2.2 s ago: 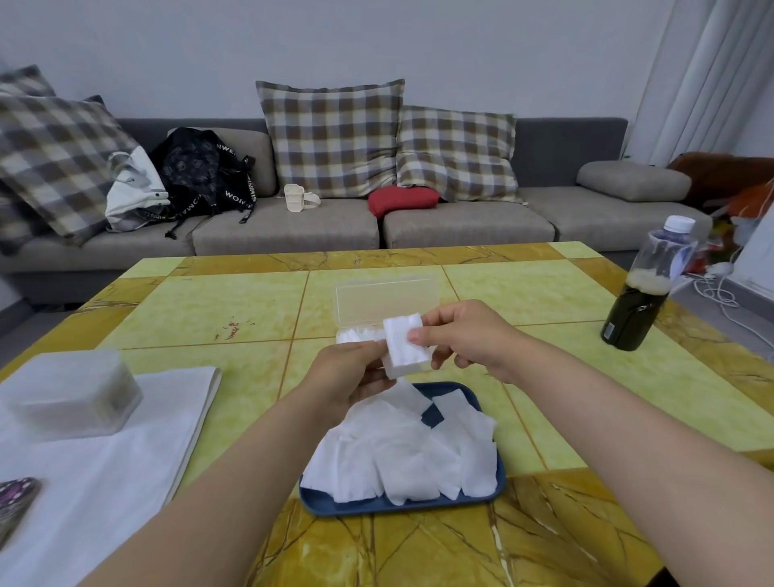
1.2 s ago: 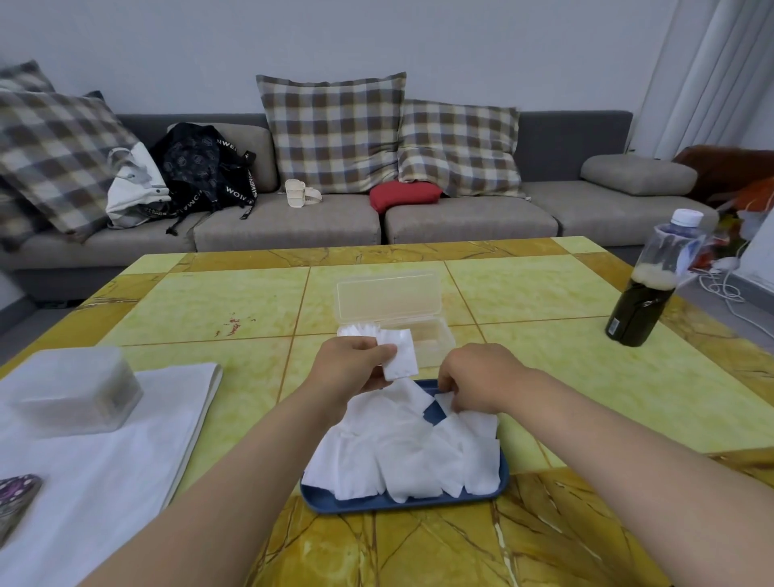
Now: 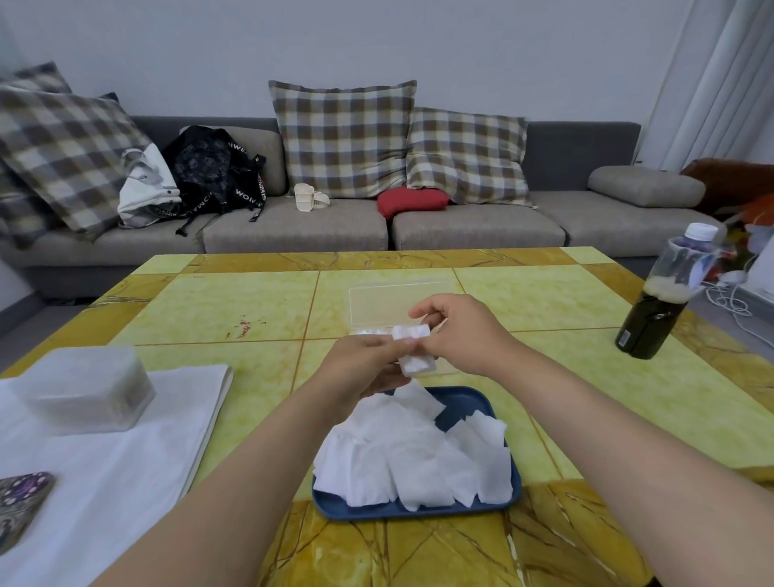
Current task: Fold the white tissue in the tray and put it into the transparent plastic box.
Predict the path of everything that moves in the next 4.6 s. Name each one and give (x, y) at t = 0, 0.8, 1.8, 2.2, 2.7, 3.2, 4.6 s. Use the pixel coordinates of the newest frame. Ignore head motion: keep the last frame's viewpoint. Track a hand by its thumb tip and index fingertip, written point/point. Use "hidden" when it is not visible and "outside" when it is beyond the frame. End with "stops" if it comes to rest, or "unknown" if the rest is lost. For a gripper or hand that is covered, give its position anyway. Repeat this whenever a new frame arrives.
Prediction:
white tissue stack: (414, 347) (413, 338) (393, 361) (393, 354) hidden hidden hidden
white tissue stack: hidden hidden hidden hidden (408, 401) (414, 352) (413, 346)
left hand: (412, 342)/(414, 348) (388, 353)/(385, 322) (395, 369)/(386, 324) (399, 356)/(397, 320) (391, 380)/(395, 369) (398, 354)/(401, 353) (405, 348)/(409, 346)
right hand: (407, 343)/(410, 315) (427, 338)/(438, 334) (397, 347)/(395, 352) (422, 335)/(408, 344) (413, 390)/(411, 389) (419, 343)/(416, 339) (444, 369)/(449, 369)

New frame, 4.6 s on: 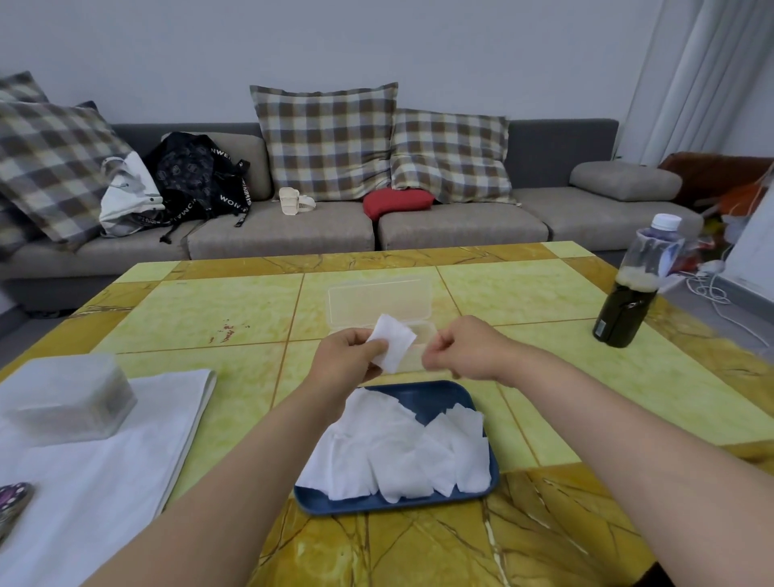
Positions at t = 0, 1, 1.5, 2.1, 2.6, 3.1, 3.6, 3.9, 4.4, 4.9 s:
white tissue stack: (391, 343) (414, 341) (406, 336) (411, 333) (393, 331) (401, 324) (387, 321) (396, 316) (373, 342) (380, 351)
left hand: (383, 344)/(387, 343) (397, 343)/(401, 342) (396, 334)/(406, 336) (395, 340)/(407, 339) (382, 343)/(388, 341) (390, 332)/(402, 325) (380, 322)/(384, 321) (360, 313)/(361, 304) (356, 342)/(361, 329) (385, 361)/(378, 321)
right hand: (423, 364)/(427, 363) (423, 332)/(415, 324) (403, 331)/(404, 317) (412, 327)/(426, 327) (430, 285)/(433, 293) (406, 305)/(411, 310) (392, 321)/(396, 325) (405, 316)/(407, 318) (387, 334)/(397, 337) (389, 340)/(385, 348)

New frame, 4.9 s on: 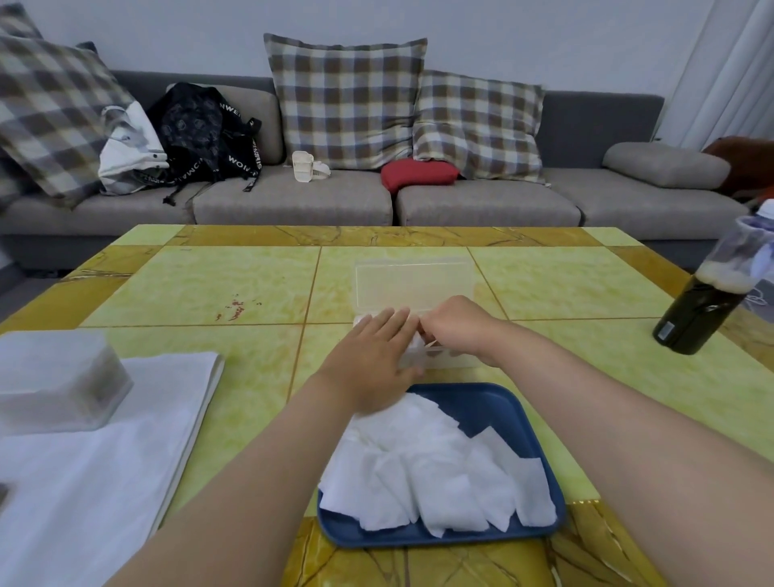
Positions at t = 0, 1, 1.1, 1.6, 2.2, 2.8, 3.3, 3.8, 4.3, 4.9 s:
white tissue stack: (533, 493) (524, 478) (514, 437) (452, 366) (440, 350) (461, 354) (436, 348) (438, 348) (465, 346) (431, 339)
white tissue piece: hidden (499, 491) (499, 491) (503, 475) (498, 355) (471, 359) hidden hidden hidden hidden
white tissue piece: hidden hidden hidden hidden (495, 492) (495, 492) (495, 492) (496, 380) (468, 347) hidden
white tissue piece: hidden hidden hidden hidden hidden hidden hidden (513, 463) (513, 463) (498, 457)
left hand: (422, 358)/(413, 309) (481, 461)/(477, 433) (491, 429)/(485, 421) (442, 362)/(449, 364) (430, 344)/(434, 347) (449, 329)/(458, 347) (434, 338)/(434, 346) (430, 336)/(427, 341) (452, 330)/(465, 338) (425, 346)/(431, 336)
right hand: (426, 332)/(422, 342) (518, 467)/(503, 439) (512, 427)/(512, 422) (495, 446)/(486, 426) (494, 362)/(496, 343) (461, 364)/(456, 324) (482, 470)/(473, 413) (507, 380)/(509, 380) (465, 346)/(480, 349) (489, 428)/(460, 415)

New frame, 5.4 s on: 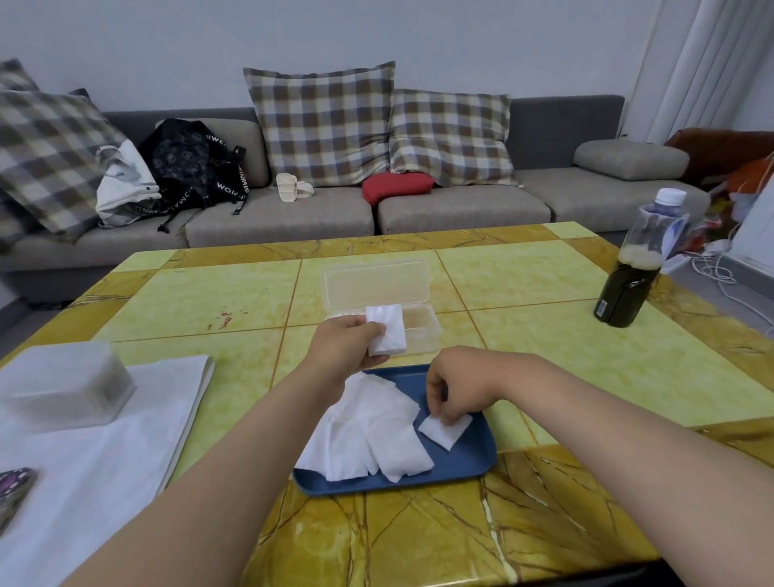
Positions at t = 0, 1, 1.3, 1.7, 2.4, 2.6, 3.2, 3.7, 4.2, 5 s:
white tissue stack: (386, 329) (397, 318) (397, 315) (391, 293) (387, 327) (384, 328) (380, 331) hidden hidden hidden
white tissue piece: (445, 428) (392, 318) hidden hidden hidden hidden hidden hidden hidden hidden
white tissue stack: hidden hidden hidden hidden hidden hidden (407, 453) (413, 437) (429, 420) (420, 344)
left hand: (382, 329)/(384, 329) (382, 313)/(394, 316) (399, 321)/(400, 315) (371, 306)/(371, 294) (375, 334)/(375, 309) (375, 329)/(373, 301) (370, 328)/(377, 309) (371, 433)/(376, 369) (404, 393)/(411, 371) (406, 335)/(407, 331)
right hand: (442, 424)/(430, 414) (392, 313)/(405, 310) (392, 306)/(409, 306) (391, 293)/(394, 289) (402, 314)/(408, 315) (397, 308)/(393, 321) (406, 308)/(388, 315) (393, 430)/(401, 397) (418, 409)/(448, 406) (421, 348)/(421, 342)

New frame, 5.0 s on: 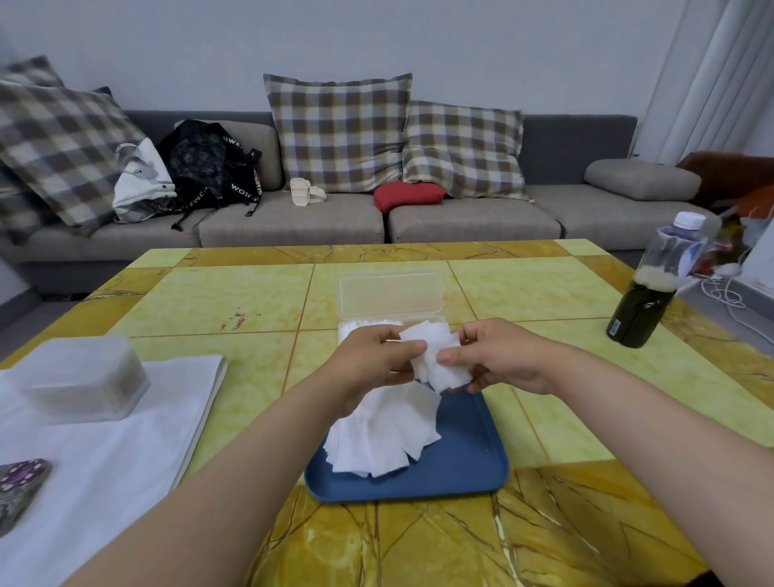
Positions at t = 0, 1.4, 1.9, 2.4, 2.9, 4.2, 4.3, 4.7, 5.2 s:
white tissue stack: (435, 355) (418, 336) (421, 329) (414, 324) (409, 309) (406, 319) (408, 315) (401, 310) (404, 317)
left hand: (423, 345)/(423, 341) (410, 334)/(416, 335) (406, 329)/(418, 328) (399, 325)/(406, 331) (386, 324)/(391, 329) (399, 322)/(404, 324) (399, 320)/(406, 322) (390, 319)/(398, 319) (399, 323)/(403, 323)
right hand: (437, 359)/(436, 353) (432, 329)/(421, 330) (420, 332)/(415, 328) (418, 308)/(421, 301) (430, 289)/(431, 289) (415, 307)/(421, 313) (418, 301)/(422, 306) (413, 298)/(418, 301) (408, 301)/(416, 305)

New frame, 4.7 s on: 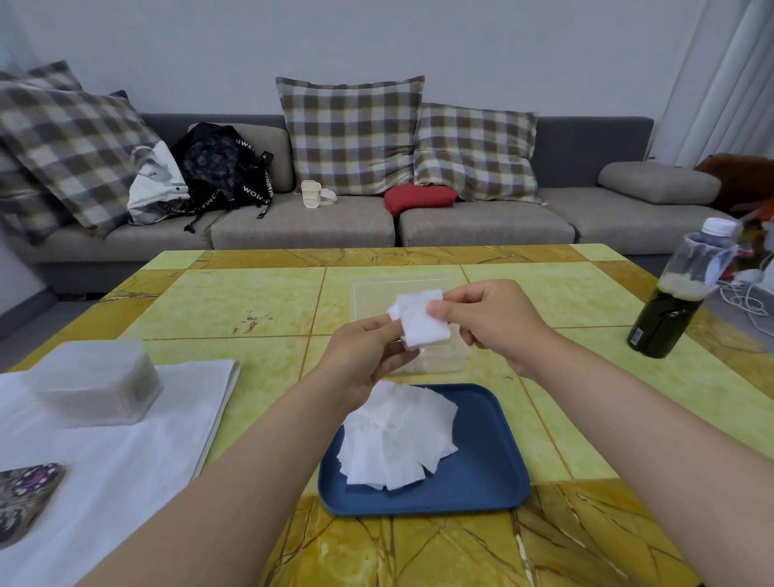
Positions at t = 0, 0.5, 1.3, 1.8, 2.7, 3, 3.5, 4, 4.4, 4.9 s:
white tissue stack: (420, 318) (422, 326) (433, 325) (416, 338) (423, 341) (423, 341) hidden hidden hidden hidden
white tissue stack: hidden hidden hidden hidden (429, 419) (427, 424) (433, 386) (424, 353) (421, 351) (417, 345)
left hand: (407, 326)/(414, 326) (416, 330)/(419, 330) (415, 336)/(419, 329) (404, 333)/(409, 316) (411, 347)/(414, 336) (413, 388)/(407, 375) (433, 352)/(431, 359) (417, 388)/(416, 380) (397, 361)/(397, 369) (401, 337)/(411, 344)
right hand: (430, 306)/(436, 308) (425, 308)/(433, 312) (454, 325)/(458, 325) (434, 313)/(435, 332) (438, 331)/(417, 331) (427, 405)/(421, 380) (438, 354)/(438, 355) (432, 337)/(432, 340) (429, 346)/(421, 342) (418, 345)/(421, 350)

